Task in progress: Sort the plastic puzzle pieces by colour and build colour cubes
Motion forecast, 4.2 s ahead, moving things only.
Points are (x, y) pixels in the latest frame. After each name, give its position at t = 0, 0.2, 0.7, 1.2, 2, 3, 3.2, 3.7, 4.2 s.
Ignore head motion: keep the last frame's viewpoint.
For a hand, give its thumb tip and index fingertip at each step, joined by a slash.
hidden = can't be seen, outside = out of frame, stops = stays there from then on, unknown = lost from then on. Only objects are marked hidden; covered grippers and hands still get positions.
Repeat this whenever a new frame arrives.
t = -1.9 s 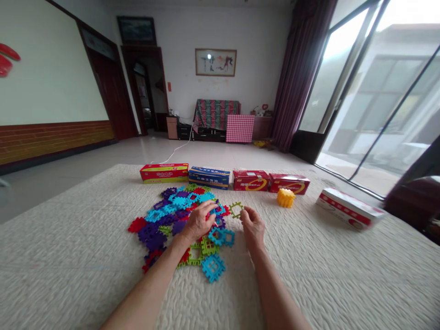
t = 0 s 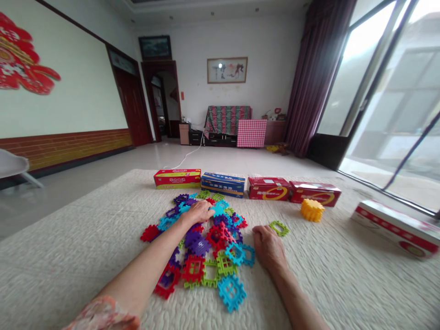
left hand: (212, 212)/(211, 214) (206, 209)/(203, 215) (204, 198)/(205, 193) (207, 202)/(206, 200) (205, 201)/(206, 200) (204, 202)/(203, 197) (203, 203)/(202, 200) (209, 203)/(201, 202) (210, 202)/(205, 201)
right hand: (257, 232)/(252, 233) (257, 232)/(252, 232) (258, 232)/(252, 233) (258, 233)/(252, 233) (267, 229)/(262, 221) (273, 233)/(275, 222) stops

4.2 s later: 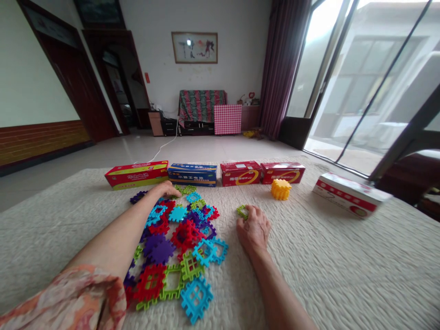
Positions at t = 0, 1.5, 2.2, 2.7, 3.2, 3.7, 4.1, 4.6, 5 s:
green lattice puzzle piece: (189, 190) (189, 190) (189, 190) (189, 190) (189, 190) (189, 190) (189, 190) (189, 190) (235, 204)
green toothed puzzle piece: hidden hidden (197, 204) (197, 204) (198, 205) (196, 203) (235, 211) (235, 215) hidden
left hand: (180, 196)/(173, 195) (194, 191)/(184, 189) (214, 187)/(209, 190) (193, 200)/(198, 197) (194, 203)/(196, 204) (195, 199)/(195, 199) (220, 196)/(219, 190) (210, 213)/(212, 204) (230, 207)/(234, 200)
right hand: (244, 219)/(245, 208) (242, 216)/(239, 209) (252, 209)/(247, 200) (244, 213)/(237, 206) (245, 212)/(239, 206) (248, 211)/(242, 204) (252, 210)/(248, 200) (229, 217)/(232, 209) (238, 215)/(245, 203)

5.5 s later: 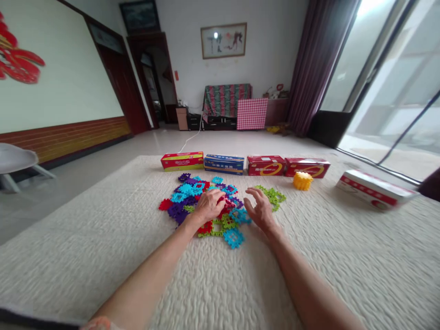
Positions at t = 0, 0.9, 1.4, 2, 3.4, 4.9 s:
solid red puzzle piece: hidden hidden hidden hidden (229, 200) (235, 180)
left hand: (224, 201)/(228, 196) (193, 210)/(194, 205) (197, 202)/(196, 199) (198, 200)/(200, 194) (194, 198)/(195, 195) (194, 198)/(195, 196)
right hand: (246, 198)/(245, 192) (228, 232)/(228, 213) (228, 231)/(227, 211) (219, 222)/(217, 206) (233, 191)/(230, 187) (234, 183)/(236, 177)

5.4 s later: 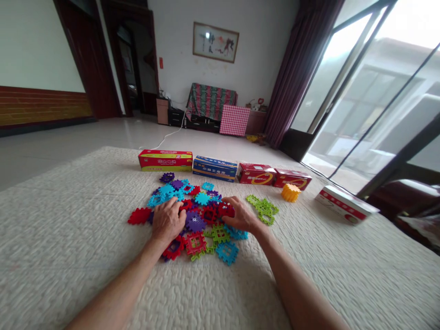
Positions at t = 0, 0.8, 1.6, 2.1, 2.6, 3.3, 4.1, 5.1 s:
solid red puzzle piece: (225, 210) (212, 212) stops
green window puzzle piece: (220, 234) (220, 234) (220, 234) (220, 234) (212, 240) (221, 220) (268, 222) hidden
green open frame piece: (209, 242) (209, 242) (209, 242) (209, 242) (209, 242) (209, 242) (195, 246) (255, 204)
right hand: (226, 217)/(221, 201) (212, 221)/(207, 204) (212, 218)/(209, 205) (222, 225)/(211, 223) (209, 256)/(203, 235) (220, 227)/(219, 209) (204, 241)/(203, 240) (259, 195)/(257, 193)

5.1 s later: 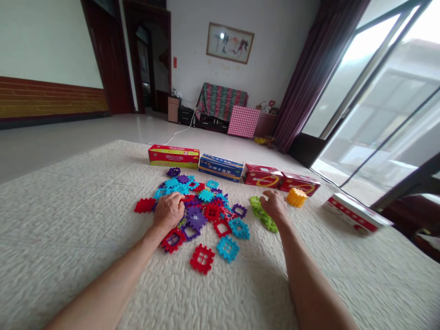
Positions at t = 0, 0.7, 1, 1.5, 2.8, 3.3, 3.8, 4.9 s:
green hollow puzzle piece: hidden hidden (205, 196) (205, 196) (205, 196) (205, 196) (210, 188) hidden
left hand: (181, 201)/(185, 199) (181, 201)/(186, 199) (181, 200)/(186, 200) (181, 200)/(186, 198) (182, 201)/(186, 199) (182, 201)/(185, 198) (182, 201)/(185, 198) (174, 216)/(176, 208)
right hand: (263, 196)/(261, 194) (196, 191)/(203, 188) (198, 191)/(202, 187) unknown

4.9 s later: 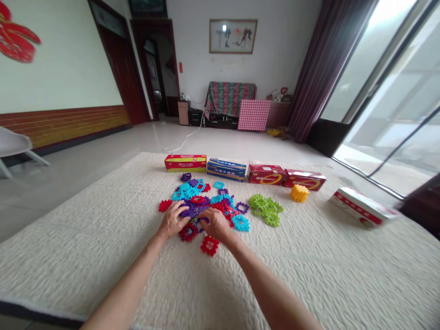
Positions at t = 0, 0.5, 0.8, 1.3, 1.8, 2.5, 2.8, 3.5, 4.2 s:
lime green puzzle piece: hidden (188, 220) (188, 218) (188, 221) (189, 218) (249, 198) (257, 202) hidden hidden
left hand: (188, 214)/(189, 208) (183, 211)/(187, 207) (182, 211)/(187, 207) (181, 212)/(187, 208) (179, 215)/(188, 208) (184, 217)/(193, 216) (186, 213)/(195, 211) (188, 176)/(188, 172) (191, 177)/(189, 175)
right hand: (204, 220)/(198, 218) (191, 220)/(195, 210) (190, 219)/(193, 206) (194, 220)/(194, 204) (194, 220)/(193, 202) (247, 202)/(252, 192) (265, 202)/(272, 195) (243, 207)/(238, 203) (244, 206)/(239, 204)

